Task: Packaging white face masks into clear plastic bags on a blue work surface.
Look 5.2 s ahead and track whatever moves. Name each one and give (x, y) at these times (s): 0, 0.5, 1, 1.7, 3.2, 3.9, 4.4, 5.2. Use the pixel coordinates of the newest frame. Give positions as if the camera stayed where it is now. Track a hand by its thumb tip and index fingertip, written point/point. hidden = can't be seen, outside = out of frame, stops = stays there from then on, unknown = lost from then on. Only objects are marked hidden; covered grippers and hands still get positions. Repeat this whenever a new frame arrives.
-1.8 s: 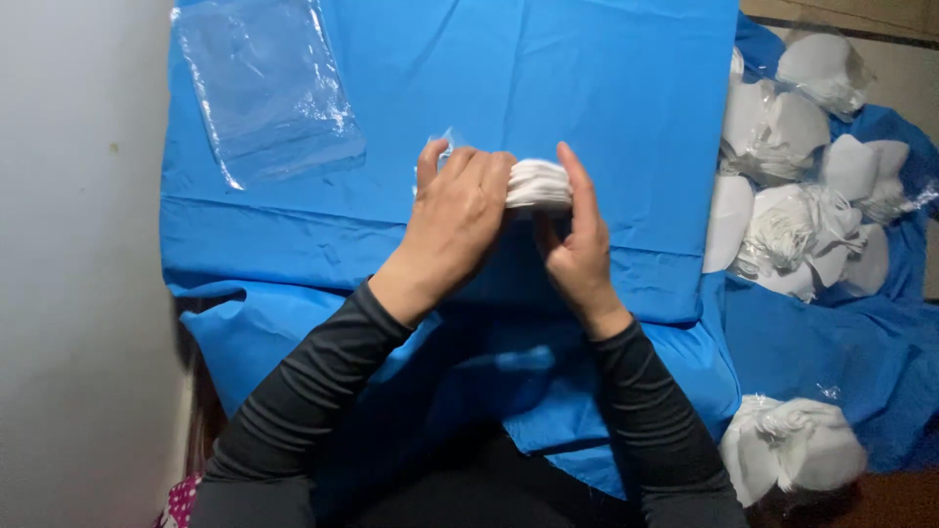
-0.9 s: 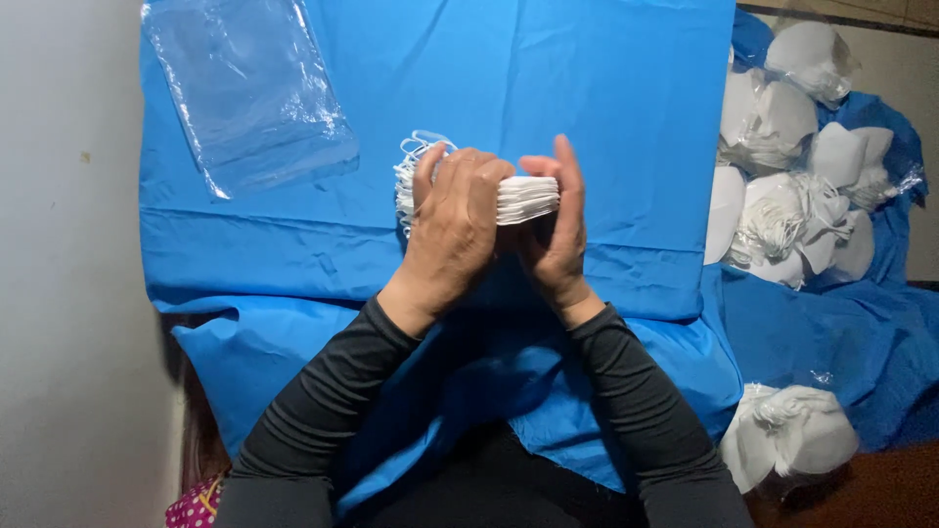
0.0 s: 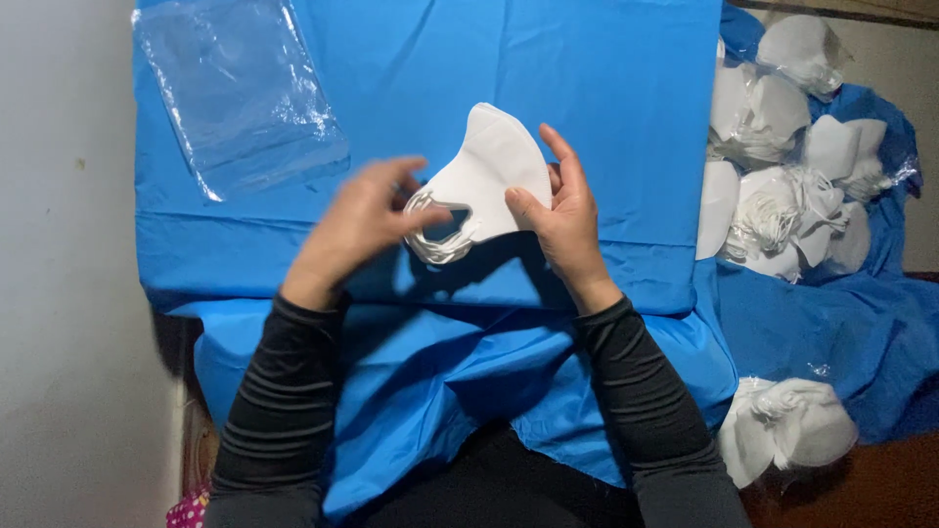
stack of white face masks: (489, 179) (484, 182) (461, 222) (455, 227) (454, 199) (457, 195) (476, 162) (417, 84)
clear plastic bag: (241, 97) (239, 85) (439, 102) (438, 104) (450, 117) (458, 119) (453, 122) (394, 98)
left hand: (445, 218)/(425, 166) (251, 122)/(222, 55) (445, 160)/(439, 169) (438, 151)/(436, 142) (443, 179)/(428, 175) (418, 185)/(403, 142) (422, 186)/(428, 120) (421, 195)/(432, 118)
right hand: (512, 193)/(550, 131) (508, 194)/(539, 132) (489, 220)/(500, 145) (484, 227)/(458, 192) (493, 249)/(466, 176) (498, 195)/(464, 168) (516, 176)/(457, 146) (448, 113)/(423, 59)

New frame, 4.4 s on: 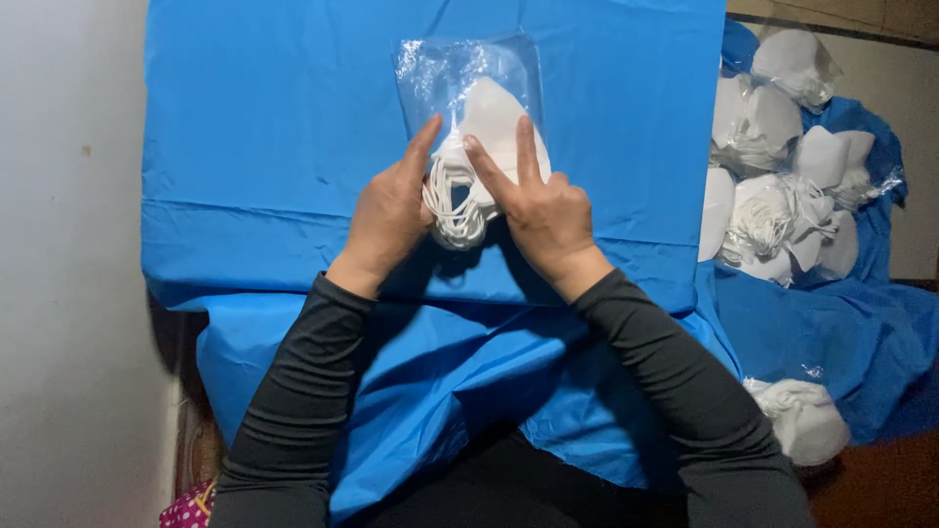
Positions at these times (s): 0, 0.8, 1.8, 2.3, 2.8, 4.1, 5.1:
stack of white face masks: (484, 158) (425, 82) (500, 118) (499, 113) (501, 116) (499, 116) (494, 120)
clear plastic bag: (469, 114) (413, 92) (491, 138) (491, 132) stops
left hand: (429, 182)/(438, 116) (426, 192)/(440, 115) (454, 195)/(447, 142) (505, 214)/(479, 136) (503, 210)/(484, 173) (479, 168)/(502, 136) (469, 177)/(463, 184)
right hand: (523, 173)/(467, 142) (454, 112)/(432, 57) (537, 187)/(522, 150) (530, 190)/(519, 149) (525, 198)/(523, 149) (529, 216)/(513, 185) (536, 204)/(526, 200)

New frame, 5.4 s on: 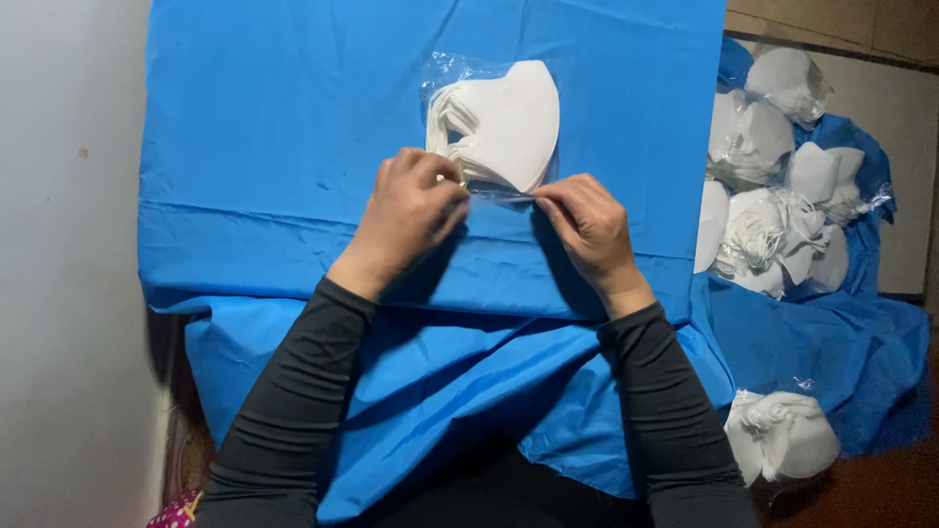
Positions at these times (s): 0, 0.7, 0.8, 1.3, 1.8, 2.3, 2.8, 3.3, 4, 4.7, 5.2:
stack of white face masks: (496, 125) (494, 127) (496, 133) (504, 153) (809, 289) (802, 401) stops
clear plastic bag: (490, 129) (489, 127) (490, 133) (497, 154) (805, 285) (800, 393) stops
stack of white face masks: (712, 224) (712, 224) (712, 224) (712, 224) (712, 224) (712, 224) (712, 224) (712, 224) (706, 190) (845, 116) (504, 123)
clear plastic bag: (712, 224) (712, 224) (712, 224) (712, 224) (712, 224) (712, 224) (712, 224) (712, 224) (705, 192) (841, 120) (517, 135)
left hand: (470, 208)/(459, 198) (450, 175)/(413, 112) (453, 179)/(405, 110) (468, 200)/(472, 177) (482, 182)/(492, 158) (480, 177)/(488, 161) (446, 147)/(454, 132) (445, 142)/(451, 124) (460, 152)/(465, 134) (461, 155)/(471, 142) (441, 158)/(437, 95)
right hand: (537, 197)/(531, 195) (538, 168)/(545, 177) (537, 173)/(547, 178) (554, 180)/(598, 113) (817, 332)/(902, 285) (807, 455)/(869, 432) (714, 219)/(731, 208) (705, 190)/(724, 192) (675, 205)/(704, 190) (821, 167)/(858, 175) (554, 196)/(596, 128)

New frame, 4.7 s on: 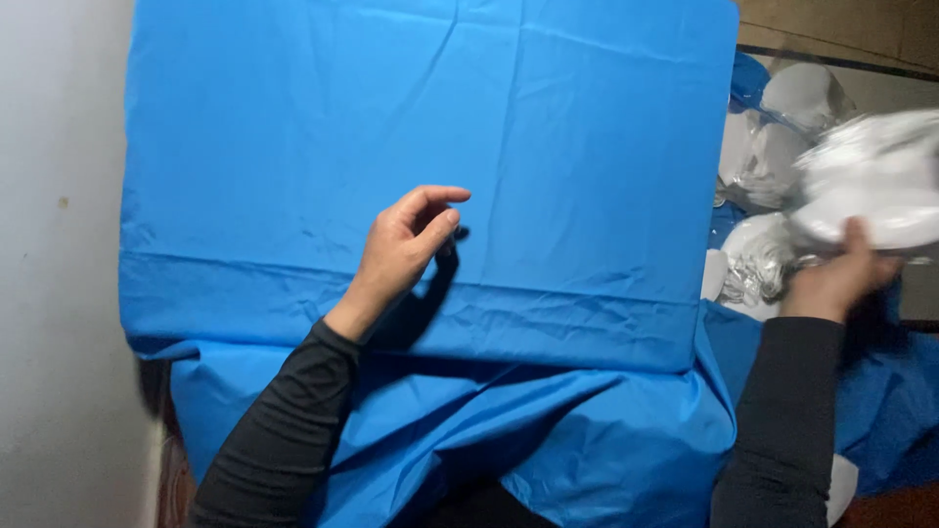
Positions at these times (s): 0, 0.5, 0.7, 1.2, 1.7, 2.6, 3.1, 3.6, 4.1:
stack of white face masks: (873, 183) (476, 255) (456, 260) (432, 341) (465, 273) (450, 300) (621, 220) (649, 188) (650, 184)
clear plastic bag: (869, 183) (483, 260) (461, 268) (425, 357) (471, 253) (414, 230) (285, 174) (257, 166) (225, 166)
left hand: (454, 214)/(466, 199) (429, 226)/(430, 155) (422, 192)/(427, 176) (414, 226)/(466, 204) (477, 241)/(471, 203) (386, 196)/(397, 179) (234, 120)/(136, 89) (376, 212)/(380, 166) (364, 191)/(365, 162)
right hand: (846, 220)/(888, 230) (551, 259)/(598, 191) (526, 250)/(563, 187) (540, 308)/(540, 239) (580, 227)/(558, 198) (468, 288)/(507, 195) (648, 214)/(694, 160) (667, 193)/(749, 155) (666, 195)/(731, 142)

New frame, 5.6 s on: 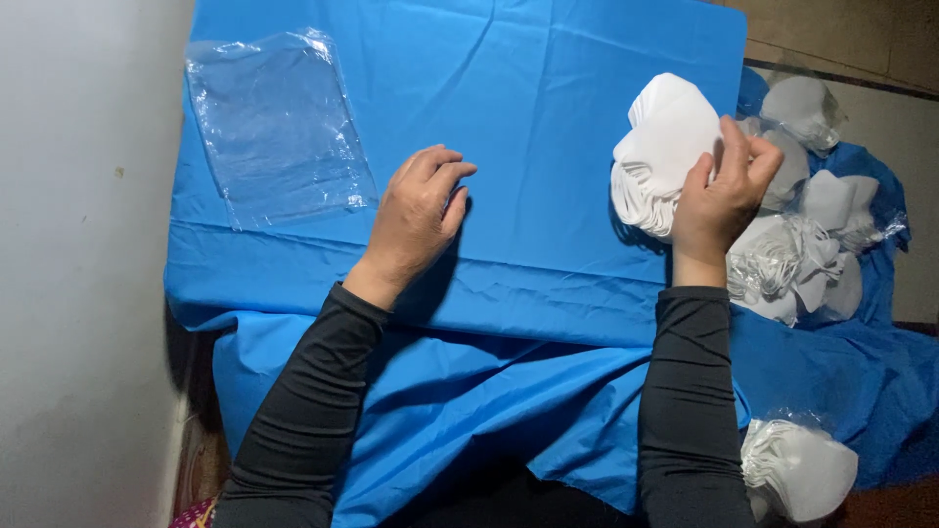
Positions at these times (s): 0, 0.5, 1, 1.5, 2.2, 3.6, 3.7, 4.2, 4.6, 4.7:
single white face mask: (672, 132) (669, 139) (662, 151) (532, 174) (518, 175) stops
left hand: (461, 187)/(470, 169) (462, 191)/(473, 170) (486, 199)/(492, 173) (479, 197)/(477, 152) (440, 182)/(447, 169) (448, 183)/(447, 167) stops
right hand: (713, 159)/(726, 121) (679, 159)/(713, 137) (677, 173)/(718, 114) (566, 186)/(573, 150) (543, 181)/(543, 170) (700, 170)/(734, 120) (703, 171)/(734, 119) (703, 171)/(737, 122) (706, 166)/(736, 108) (707, 166)/(733, 108)

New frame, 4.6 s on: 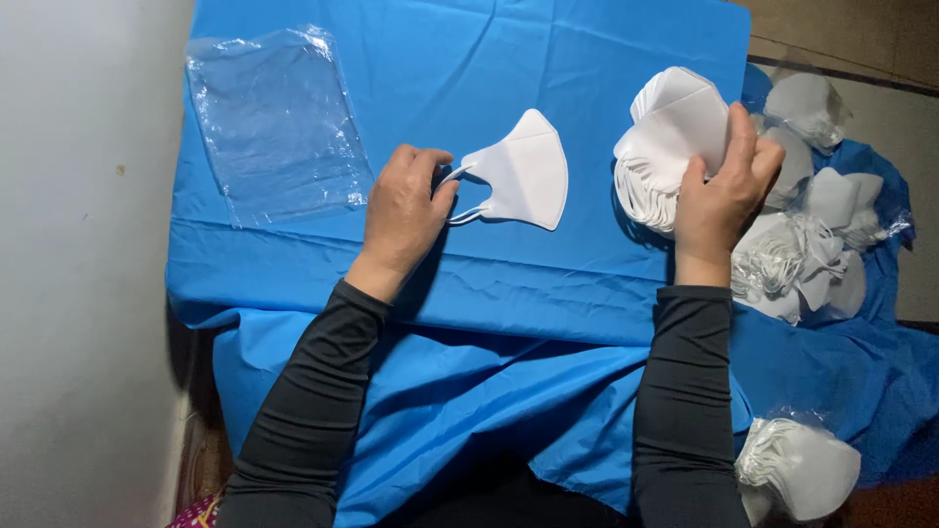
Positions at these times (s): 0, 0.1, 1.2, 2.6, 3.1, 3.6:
single white face mask: (676, 135) (675, 135) (520, 167) stops
right hand: (709, 165)/(740, 106) (709, 165)/(736, 106) (559, 186)/(558, 148) (694, 166)/(734, 119) (714, 156)/(742, 126) (713, 154)/(735, 108)

